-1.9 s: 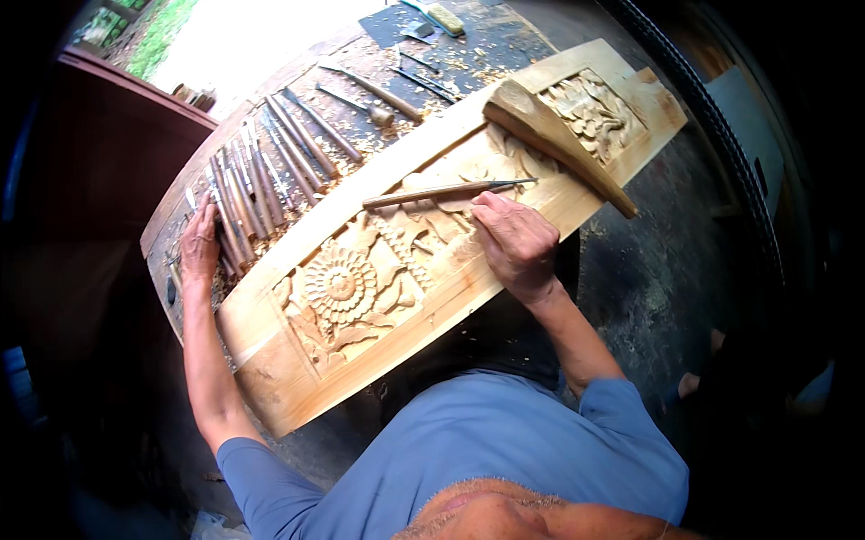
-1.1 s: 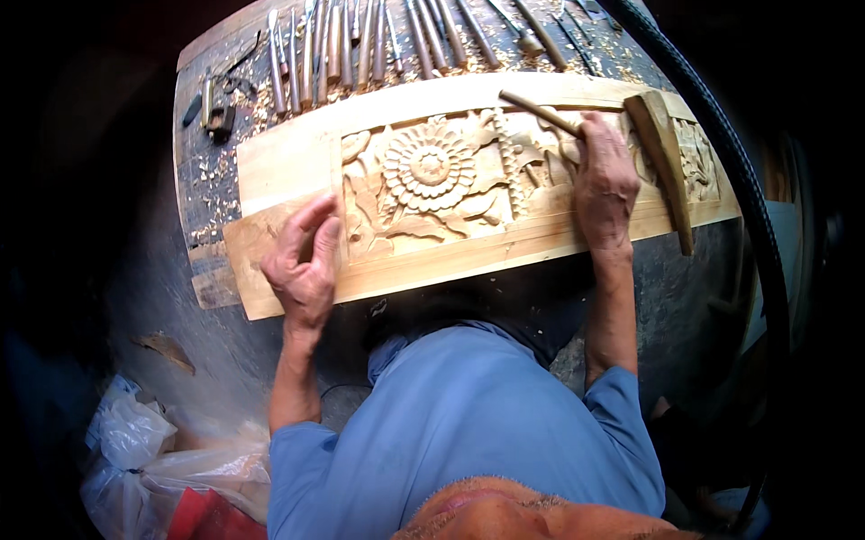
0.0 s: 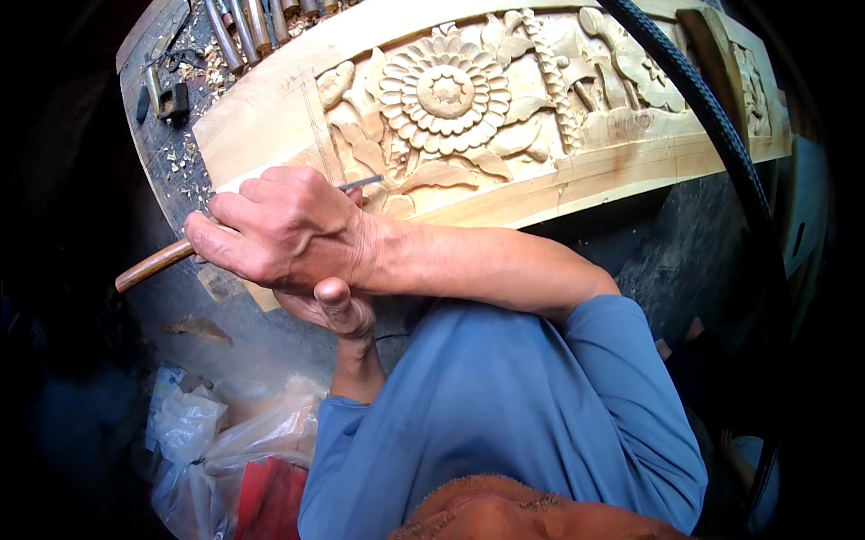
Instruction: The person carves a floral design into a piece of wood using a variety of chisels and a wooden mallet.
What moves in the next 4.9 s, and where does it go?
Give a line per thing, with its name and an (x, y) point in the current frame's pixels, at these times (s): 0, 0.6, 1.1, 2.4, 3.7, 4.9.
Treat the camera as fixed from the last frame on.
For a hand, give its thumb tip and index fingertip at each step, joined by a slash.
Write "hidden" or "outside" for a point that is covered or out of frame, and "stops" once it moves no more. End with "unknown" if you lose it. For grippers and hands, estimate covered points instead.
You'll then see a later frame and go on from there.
wooden-handled carving chisel: (257, 227) (258, 211) (242, 186) (259, 221) (604, 227) (507, 213)
left hand: (342, 288)/(277, 196) (349, 283)/(271, 194) (357, 283)/(264, 195) (364, 255)/(296, 199) (477, 260)/(437, 228) (463, 224)/(431, 189)
right hand: (216, 259)/(203, 249) (214, 238)/(206, 226) (209, 206)/(208, 189) (235, 261)/(234, 237) (715, 192)/(600, 238) (572, 162)/(530, 229)

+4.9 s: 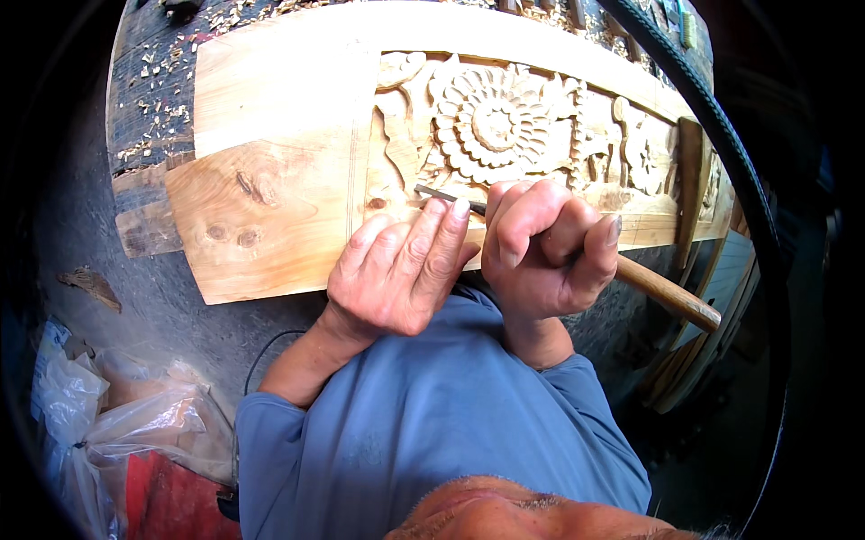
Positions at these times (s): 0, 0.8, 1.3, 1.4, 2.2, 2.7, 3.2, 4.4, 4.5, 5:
wooden-handled carving chisel: (561, 243) (613, 120) (319, 38) (272, 139) (276, 130) (279, 127) (265, 174) (429, 229) (501, 204) (566, 181)
left hand: (466, 239)/(456, 196) (428, 226)/(426, 200) (391, 306)/(278, 184) (365, 326)/(248, 174) (427, 316)/(275, 152) (421, 302)/(264, 160) (407, 277)/(273, 156) (349, 271)/(303, 224) (325, 245)/(288, 210) (309, 224)/(296, 208)
right hand: (630, 221)/(554, 260) (715, 86)/(584, 55) (269, 42)/(307, 72) (194, 113)/(246, 122) (174, 123)/(230, 114) (187, 122)/(247, 119) (176, 168)/(228, 141) (404, 226)/(412, 210) (490, 192)/(501, 184) (554, 173)/(567, 165)

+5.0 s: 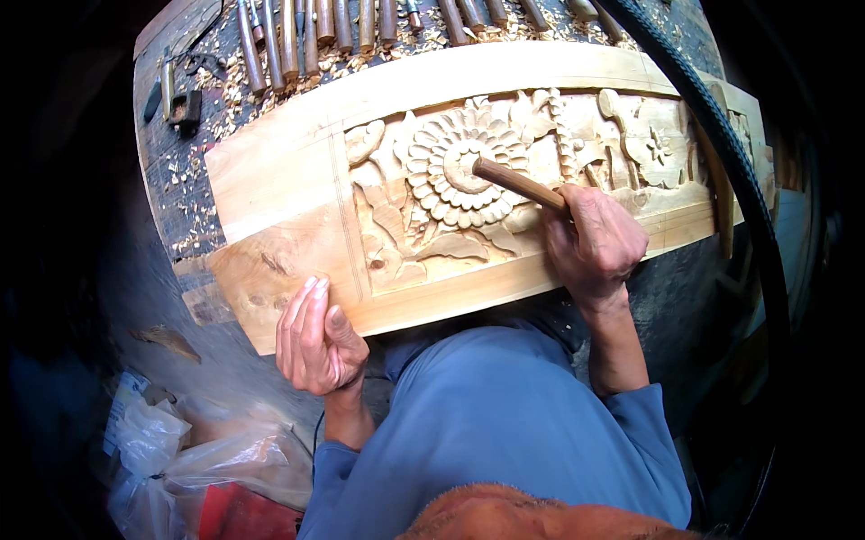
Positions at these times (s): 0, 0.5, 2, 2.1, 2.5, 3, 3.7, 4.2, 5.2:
wooden-handled carving chisel: (568, 207) (564, 205) outside outside (724, 177) (698, 156) (706, 155) (706, 160) (712, 177)
left hand: (329, 300)/(318, 287) (315, 274)/(311, 269) (337, 263)/(325, 265) (336, 263)/(325, 264) (337, 256)/(331, 255) (330, 268)/(322, 268) (321, 278)/(313, 280) (328, 277)/(320, 279) (342, 258)/(327, 253)
right hand: (556, 199)/(563, 190) (551, 199)/(565, 186) (217, 12)/(236, 6) outside (714, 169)/(716, 156) (680, 184)/(686, 172) (680, 184)/(686, 169) (683, 187)/(685, 172) (697, 177)/(720, 159)

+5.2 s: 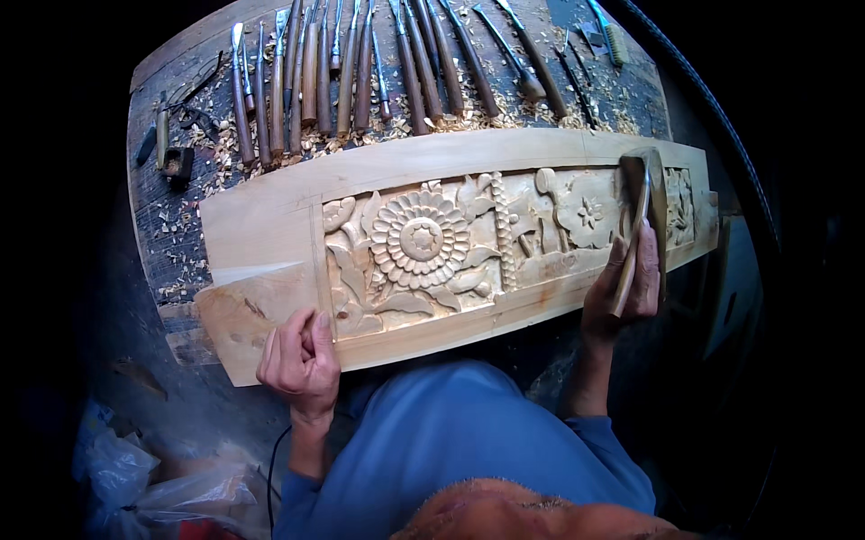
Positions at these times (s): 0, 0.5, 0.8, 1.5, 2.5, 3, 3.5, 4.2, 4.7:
wooden-handled carving chisel: (635, 236) (306, 204) (279, 222) (300, 218) (292, 226) (289, 219) (295, 207) (290, 253) (632, 288)
left hand: (318, 316)/(306, 311) (128, 246)/(187, 183) (142, 277)/(197, 202) (127, 282)/(195, 215) (138, 304)/(178, 243) (155, 307)/(182, 235) (166, 282)/(177, 198) (148, 197)/(171, 190) (43, 345)/(55, 304)
right hand: (622, 238)/(643, 220) (240, 215)/(267, 204) (233, 246)/(250, 220) (242, 254)/(255, 242) (237, 263)/(252, 243) (240, 251)/(252, 237) (235, 229)/(253, 218) (232, 300)/(238, 293) (694, 282)/(562, 214)

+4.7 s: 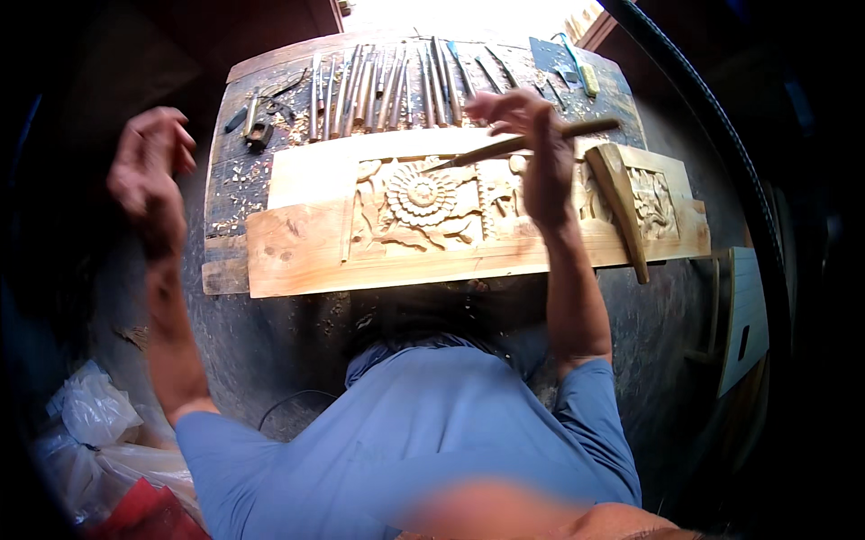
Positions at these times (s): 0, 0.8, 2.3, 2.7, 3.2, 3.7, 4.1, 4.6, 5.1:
wooden-handled carving chisel: (520, 142) (265, 101) (344, 286) (344, 292) stops
left hand: (160, 128)/(178, 121) (287, 239)/(284, 240) (260, 317)/(338, 266) (276, 323)/(337, 273) (295, 322)/(339, 270) (300, 323)/(338, 273) (318, 310)/(339, 273) (326, 302)/(340, 270) (306, 304)/(339, 269)
right hand: (537, 104)/(470, 115) (240, 106)/(255, 107) (317, 333)/(326, 320) (314, 362)/(334, 331) (311, 343)/(331, 326) (311, 342)/(334, 330) (319, 342)/(342, 331) (325, 341)/(349, 331) (320, 335)/(345, 328)

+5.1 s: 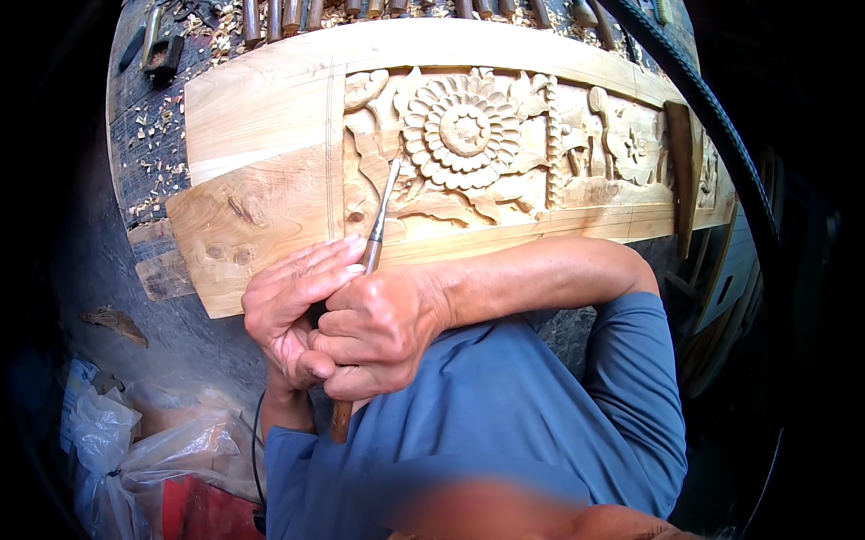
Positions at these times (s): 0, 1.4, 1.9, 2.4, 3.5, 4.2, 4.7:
left hand: (332, 388)/(347, 261) (265, 403)/(344, 262) (311, 405)/(341, 263) (341, 385)/(350, 258) (339, 334)/(345, 242) (338, 330)/(340, 240) (252, 399)/(336, 248)
right hand: (338, 367)/(372, 352) (332, 341)/(354, 333) (332, 364)/(364, 350) (341, 359)/(376, 343) (337, 340)/(374, 331) (335, 335)/(370, 328) (338, 373)/(362, 356)

